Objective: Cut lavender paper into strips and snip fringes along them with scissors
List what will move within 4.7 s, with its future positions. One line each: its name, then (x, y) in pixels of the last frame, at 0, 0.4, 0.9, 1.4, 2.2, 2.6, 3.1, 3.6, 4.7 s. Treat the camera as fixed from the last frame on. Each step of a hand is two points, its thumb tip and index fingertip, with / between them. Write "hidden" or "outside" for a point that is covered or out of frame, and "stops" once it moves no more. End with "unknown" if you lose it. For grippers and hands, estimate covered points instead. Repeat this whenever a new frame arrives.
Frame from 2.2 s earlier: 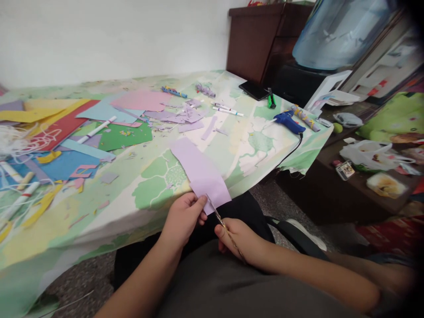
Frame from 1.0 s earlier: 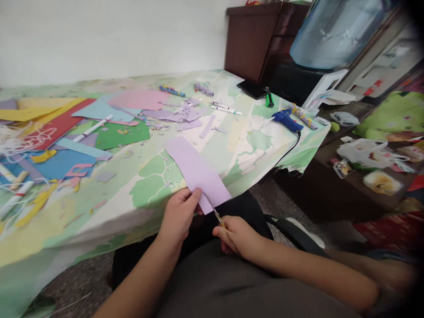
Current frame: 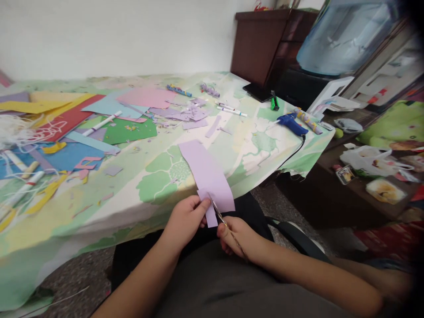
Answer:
gold-handled scissors: (223, 222) (224, 223) (221, 223) (220, 220) (232, 128) (199, 99) (178, 130) (181, 133) (181, 136)
large lavender paper sheet: (207, 173) (210, 175) (206, 174) (203, 171) (208, 138) (174, 112) (175, 121) stops
small lavender paper strip: hidden hidden hidden (205, 213) (136, 180) (142, 132) (155, 124) (163, 127) (160, 129)
left hand: (212, 200)/(210, 212) (213, 203)/(212, 214) (211, 203)/(211, 212) (207, 203)/(209, 209) (147, 159)/(146, 163) (149, 111)/(156, 119) (162, 122)/(166, 126) (166, 125)/(170, 133) (164, 128)/(171, 134)
right hand: (219, 226)/(221, 239) (219, 225)/(219, 240) (216, 226)/(218, 240) (218, 228)/(227, 239) (218, 140)/(227, 143) (193, 110)/(207, 112) (173, 140)/(184, 135) (177, 143)/(187, 140) (176, 147)/(188, 145)

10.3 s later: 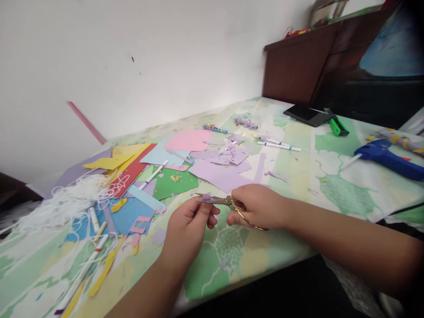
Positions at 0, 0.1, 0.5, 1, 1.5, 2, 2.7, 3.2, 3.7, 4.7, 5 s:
small lavender paper strip: (207, 199) (207, 198) (206, 198) (201, 199) (197, 199) (206, 197) (206, 197) (206, 196) (205, 196) (200, 194) (205, 194)
left hand: (211, 201)/(217, 211) (211, 201)/(217, 211) (211, 201)/(216, 208) (205, 200)/(212, 209) (201, 199)/(207, 209) (209, 202)/(215, 214) (209, 199)/(215, 206) (210, 200)/(216, 212) (209, 201)/(215, 214) (204, 198)/(209, 212) (208, 200)/(212, 213)

